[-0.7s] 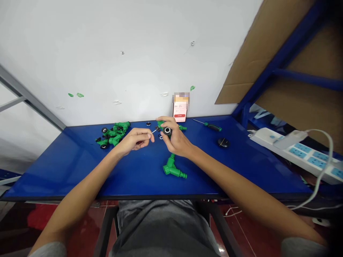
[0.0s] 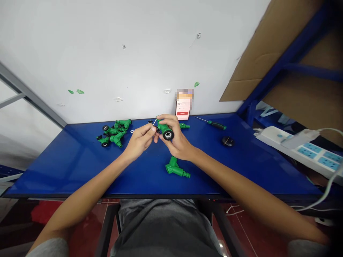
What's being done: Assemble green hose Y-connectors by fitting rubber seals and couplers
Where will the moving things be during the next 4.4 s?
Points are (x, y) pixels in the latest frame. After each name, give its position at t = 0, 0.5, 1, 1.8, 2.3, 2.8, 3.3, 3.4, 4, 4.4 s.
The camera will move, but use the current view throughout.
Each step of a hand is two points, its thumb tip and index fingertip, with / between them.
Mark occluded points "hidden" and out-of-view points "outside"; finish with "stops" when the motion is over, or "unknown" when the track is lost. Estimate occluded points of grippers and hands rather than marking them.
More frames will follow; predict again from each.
green hose connector with black coupler: (165, 131) (162, 132) (170, 123) (167, 124) (167, 128) stops
small red-handled screwdriver: (151, 127) (151, 128) (148, 124) (151, 130) (149, 134) stops
small black valve knob: (159, 131) (156, 132) (163, 121) (160, 125) (159, 127) (161, 125) (160, 126) stops
left hand: (159, 126)/(156, 137) (158, 126)/(154, 137) (150, 126)/(153, 133) (150, 131)/(152, 129) (156, 131)/(156, 138) (156, 131)/(153, 138) (159, 131)/(153, 135) (159, 131)/(153, 136) (159, 133)/(155, 141) (158, 133)/(155, 137)
right hand: (161, 135)/(158, 125) (158, 139)/(154, 121) (166, 127)/(162, 112) (163, 130)/(158, 117) (164, 133)/(157, 121) (164, 133)/(158, 119) (165, 134)/(157, 121) (164, 135)/(157, 121) (160, 132)/(158, 127) (160, 131)/(158, 129)

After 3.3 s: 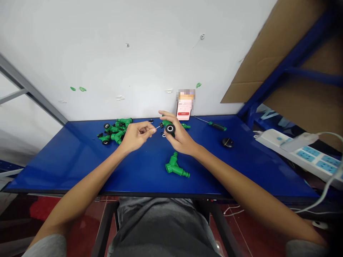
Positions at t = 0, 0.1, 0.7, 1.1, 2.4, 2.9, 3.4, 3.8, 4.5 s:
small red-handled screwdriver: (150, 131) (150, 132) (150, 133) (151, 133) (142, 133) (142, 129) stops
left hand: (160, 130)/(154, 134) (160, 130)/(155, 135) (161, 132)/(156, 140) (159, 132)/(156, 136) (158, 131)/(158, 127) (160, 128)/(155, 125) (161, 130)/(157, 127) (161, 131)/(157, 127) (162, 132)/(155, 129)
right hand: (166, 133)/(159, 120) (165, 134)/(159, 120) (161, 131)/(160, 126) (161, 131)/(160, 128) (159, 131)/(157, 124) (161, 130)/(158, 125) (161, 131)/(156, 126) stops

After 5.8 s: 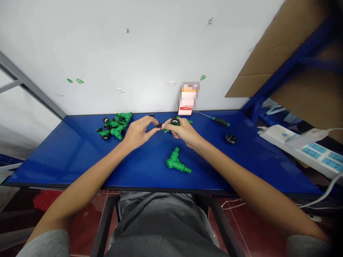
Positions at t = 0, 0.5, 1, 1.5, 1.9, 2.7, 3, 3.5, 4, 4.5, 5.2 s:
green hose connector with black coupler: (174, 124) (171, 132) (165, 136) (165, 135) (165, 135) (171, 125) (172, 126) (179, 121) (173, 124) (171, 125) (168, 127)
small red-handled screwdriver: hidden (148, 130) (150, 132) (150, 132) (151, 133) (144, 125) (142, 125) (140, 122) (143, 125) (143, 125) hidden
small black valve knob: (159, 126) (158, 135) (157, 136) (157, 136) (157, 136) (159, 122) (160, 124) (157, 121) (161, 123) stops
left hand: (160, 129)/(158, 126) (155, 135)/(155, 136) (154, 135)/(154, 137) (154, 135)/(153, 137) (154, 135)/(154, 137) (161, 125)/(157, 128) (160, 124)/(159, 123) (158, 124)/(157, 120) (162, 126)/(159, 122) (163, 127)/(160, 122) (160, 126)/(160, 125)
right hand: (160, 125)/(162, 130) (163, 135)/(165, 135) (161, 136)/(161, 138) (161, 135)/(161, 138) (162, 135)/(162, 139) (159, 126)/(159, 122) (161, 126)/(158, 122) (164, 120)/(162, 115) (171, 113)/(168, 118) (168, 116)/(166, 118) (167, 116)/(163, 120)

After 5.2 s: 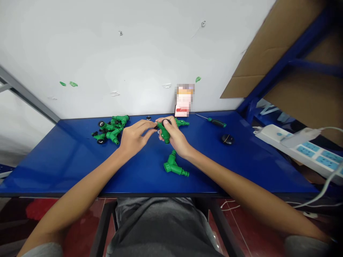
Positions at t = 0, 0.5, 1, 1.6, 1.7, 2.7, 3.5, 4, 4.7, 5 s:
green hose connector with black coupler: (164, 130) (166, 128) (163, 127) (166, 128) stops
small red-handled screwdriver: hidden hidden hidden (137, 127) (135, 120) (146, 128) (144, 128) (146, 128) (149, 128) (148, 131)
small black valve knob: (156, 127) (158, 128) (155, 128) (159, 125) (160, 125) (163, 124) (163, 124) (163, 124) (162, 126) (162, 126)
left hand: (156, 129)/(157, 128) (157, 130)/(158, 126) (156, 130)/(157, 127) (148, 124)/(149, 124) (142, 120)/(144, 127) (147, 128)/(149, 129) (146, 128)/(146, 130) (148, 126)/(147, 133) (149, 127)/(149, 130) (148, 130)/(149, 135)
right hand: (163, 119)/(159, 123) (158, 131)/(161, 123) (154, 131)/(156, 126) (162, 124)/(162, 122) (165, 122)/(164, 122) (166, 119)/(168, 120) (165, 119)/(166, 121) (165, 119)/(165, 121) (164, 119)/(164, 122) (162, 121)/(162, 124)

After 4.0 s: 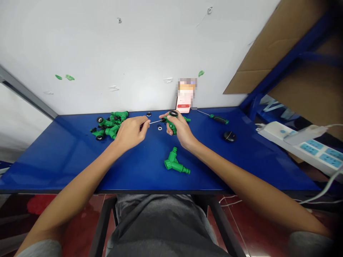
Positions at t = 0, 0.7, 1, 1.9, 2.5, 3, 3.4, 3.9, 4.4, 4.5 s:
small red-handled screwdriver: (146, 124) (150, 124) (149, 127) (149, 126) (150, 127) (150, 126) (147, 131) (148, 127) (144, 132) (145, 132)
left hand: (148, 122)/(147, 130) (150, 123)/(150, 127) (149, 126)/(149, 132) (153, 124)/(151, 133) (154, 125)/(153, 133) (157, 125)/(160, 128) (156, 128)/(159, 133) (150, 128)/(155, 128) (150, 129)/(154, 135) (150, 131)/(153, 136)
right hand: (166, 115)/(166, 117) (165, 115)/(165, 118) (163, 117)/(163, 120) (162, 130)/(168, 117) (166, 132)/(167, 126) (166, 125)/(168, 117) (164, 128)/(166, 122) (161, 128)/(164, 120) (162, 130)/(162, 123) (162, 130)/(162, 122)

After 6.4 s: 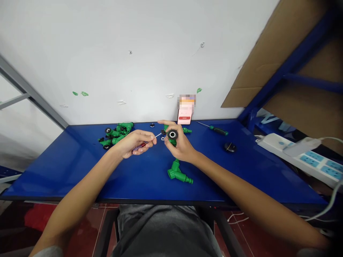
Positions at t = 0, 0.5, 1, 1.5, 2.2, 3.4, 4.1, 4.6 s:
small red-handled screwdriver: (148, 142) (154, 136) (151, 139) (155, 137) (152, 136) hidden hidden hidden
small black valve knob: (163, 133) (163, 133) (163, 132) (164, 134) (164, 132) (163, 144) stops
left hand: (157, 139)/(155, 144) (150, 141)/(154, 142) (156, 139)/(162, 140) (150, 140)/(159, 136) (153, 136)/(158, 137) (164, 147)/(163, 132) stops
right hand: (166, 140)/(166, 134) (164, 142)/(165, 134) (165, 142)/(166, 135) (166, 145)/(167, 139) (163, 141)/(169, 137) (164, 150)/(170, 135) (164, 149)/(169, 135) (164, 147)/(169, 135)

